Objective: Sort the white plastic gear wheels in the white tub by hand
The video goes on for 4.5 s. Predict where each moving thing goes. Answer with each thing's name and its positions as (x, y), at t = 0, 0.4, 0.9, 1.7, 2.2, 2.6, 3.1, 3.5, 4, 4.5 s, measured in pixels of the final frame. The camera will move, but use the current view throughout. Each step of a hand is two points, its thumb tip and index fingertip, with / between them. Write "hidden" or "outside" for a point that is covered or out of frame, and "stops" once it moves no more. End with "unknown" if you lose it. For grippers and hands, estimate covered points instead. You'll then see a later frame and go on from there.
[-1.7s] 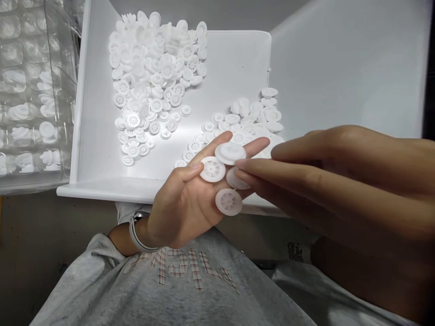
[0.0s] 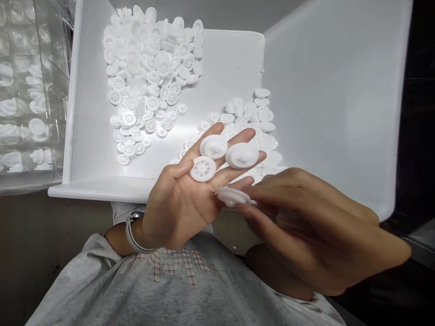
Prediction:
white plastic gear wheel: (213, 147) (212, 146) (207, 145) (205, 145) (205, 146) (197, 146) (200, 145) (197, 144) (203, 154) hidden
white plastic gear wheel: (242, 155) (240, 155) (234, 151) (232, 149) (233, 153) (225, 152) (229, 151) (228, 153) (236, 163) hidden
white plastic gear wheel: (226, 192) (225, 185) (221, 176) (220, 180) (220, 181) (218, 180) (221, 182) (221, 185) (224, 195) hidden
white plastic gear wheel: (203, 168) (202, 168) (199, 184) (199, 165) (193, 176) (189, 175) (189, 179) (189, 182) (190, 189) (97, 173)
left hand: (200, 149)/(223, 118) (199, 151)/(219, 119) (192, 149)/(224, 121) (191, 146)/(226, 118) (188, 148)/(221, 122) (183, 147)/(211, 121) (178, 150)/(214, 119) (168, 151)/(210, 115) (175, 149)/(227, 127) (98, 142)/(82, 137)

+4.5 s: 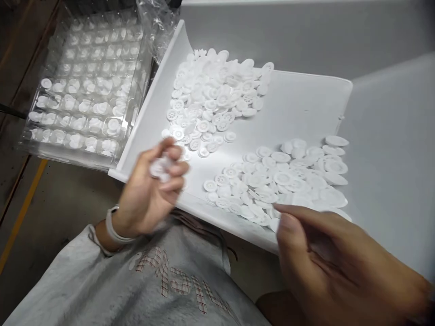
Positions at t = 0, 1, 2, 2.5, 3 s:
left hand: (164, 147)/(167, 143) (155, 153)/(160, 151) (130, 58)/(132, 63) (132, 72)/(133, 53) (137, 74)/(130, 74)
right hand: (234, 230)/(226, 210) (177, 166)/(151, 158) (263, 176)/(251, 171) (268, 180)/(255, 177) (237, 212)/(233, 199)

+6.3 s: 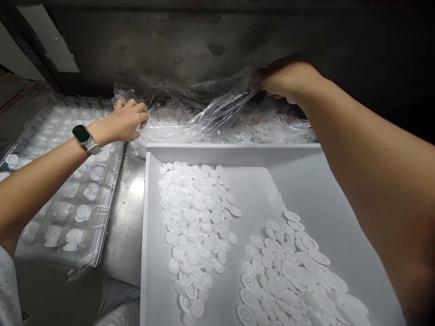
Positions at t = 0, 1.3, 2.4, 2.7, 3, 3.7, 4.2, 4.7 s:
clear plastic bag of gears: (200, 109) (178, 133) (178, 133) (178, 133) (178, 133) (178, 133) hidden hidden
pile of white gear wheels: (292, 276) (292, 276) outside outside outside outside outside outside
left hand: (135, 131)/(140, 130) (123, 217)/(126, 195) (191, 307)/(206, 280) (214, 325)/(225, 300) (228, 324)/(234, 299) (227, 324)/(231, 290) outside outside
right hand: (268, 58)/(250, 85) (205, 272)/(198, 224) (221, 300)/(215, 268) (239, 304)/(236, 279) (227, 260)/(226, 244) (245, 261)/(245, 255) (218, 281)/(217, 280) (223, 262)/(223, 256)

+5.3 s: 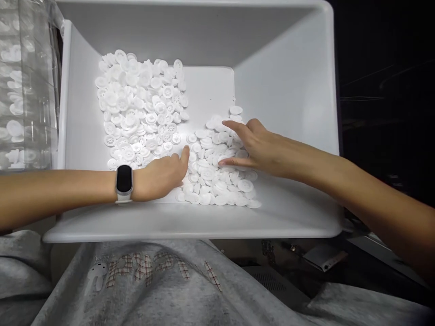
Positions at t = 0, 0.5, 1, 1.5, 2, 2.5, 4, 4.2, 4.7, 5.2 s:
pile of white gear wheels: (219, 168) (221, 165) (220, 166) (224, 162) (224, 160) (227, 146) (232, 142) (229, 142) (226, 143) (231, 136)
left hand: (178, 180)/(187, 151) (196, 173)/(204, 142) (193, 171)/(199, 150) (237, 170)/(225, 137) (243, 166)/(233, 135) (254, 150)/(243, 119) (182, 153)/(182, 159) (176, 138)/(177, 138) (188, 132)/(188, 136) (207, 121)/(211, 115)
right hand: (217, 160)/(221, 127) (218, 131)/(219, 113) (198, 125)/(197, 126) (198, 105)/(203, 95) (202, 91)/(202, 85) (238, 122)/(241, 114) (214, 164)/(217, 156) (192, 142)/(192, 128) (215, 129)/(215, 122) (192, 166)/(191, 155)

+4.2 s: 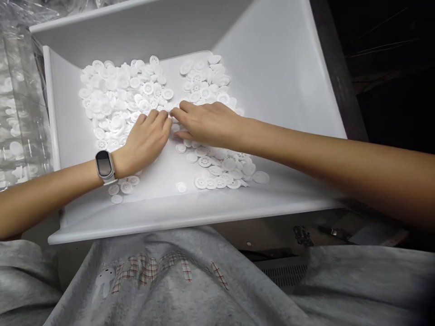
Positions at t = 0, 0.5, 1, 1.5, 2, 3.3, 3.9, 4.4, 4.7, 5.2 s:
pile of white gear wheels: (214, 127) (215, 129) (217, 120) (214, 120) (212, 121) (214, 122) (217, 135) (216, 136) (210, 117) (210, 117)
large pile of white gear wheels: (124, 110) (124, 110) (124, 110) (124, 110) (126, 112) (123, 114) (122, 118) (122, 123) (120, 125) (117, 128)
left hand: (160, 133)/(165, 133) (173, 125)/(176, 129) (190, 111)/(194, 104) (179, 112)/(182, 112) (167, 117)/(167, 117) (173, 108)/(177, 91) (170, 86)/(176, 72) (153, 88)/(156, 72) (153, 92)/(150, 75) (145, 95)/(147, 81)
right hand: (179, 134)/(178, 121) (202, 117)/(202, 111) (184, 157)/(182, 147) (195, 136)/(185, 141) (186, 129)/(181, 132) (185, 125)/(183, 124) (176, 83)/(181, 72) (170, 76)/(175, 62) (155, 122)/(158, 114) (133, 137)/(137, 130)

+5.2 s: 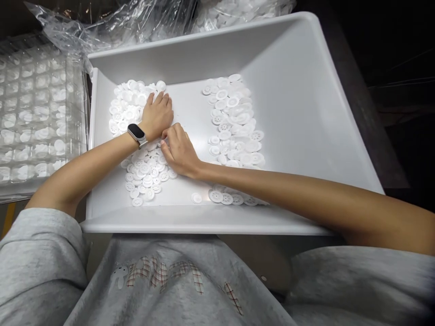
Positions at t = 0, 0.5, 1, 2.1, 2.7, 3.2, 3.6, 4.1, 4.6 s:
left hand: (170, 110)/(173, 97) (174, 107)/(175, 97) (182, 105)/(180, 97) (182, 146)/(179, 146) (183, 157)/(183, 158) unknown
right hand: (156, 145)/(159, 139) (142, 153)/(146, 148) (162, 139)/(163, 138) (201, 198)/(201, 197) (223, 192)/(225, 195) (196, 182)/(192, 188) (162, 194)/(152, 164) (155, 185)/(146, 172) (155, 181)/(154, 175)

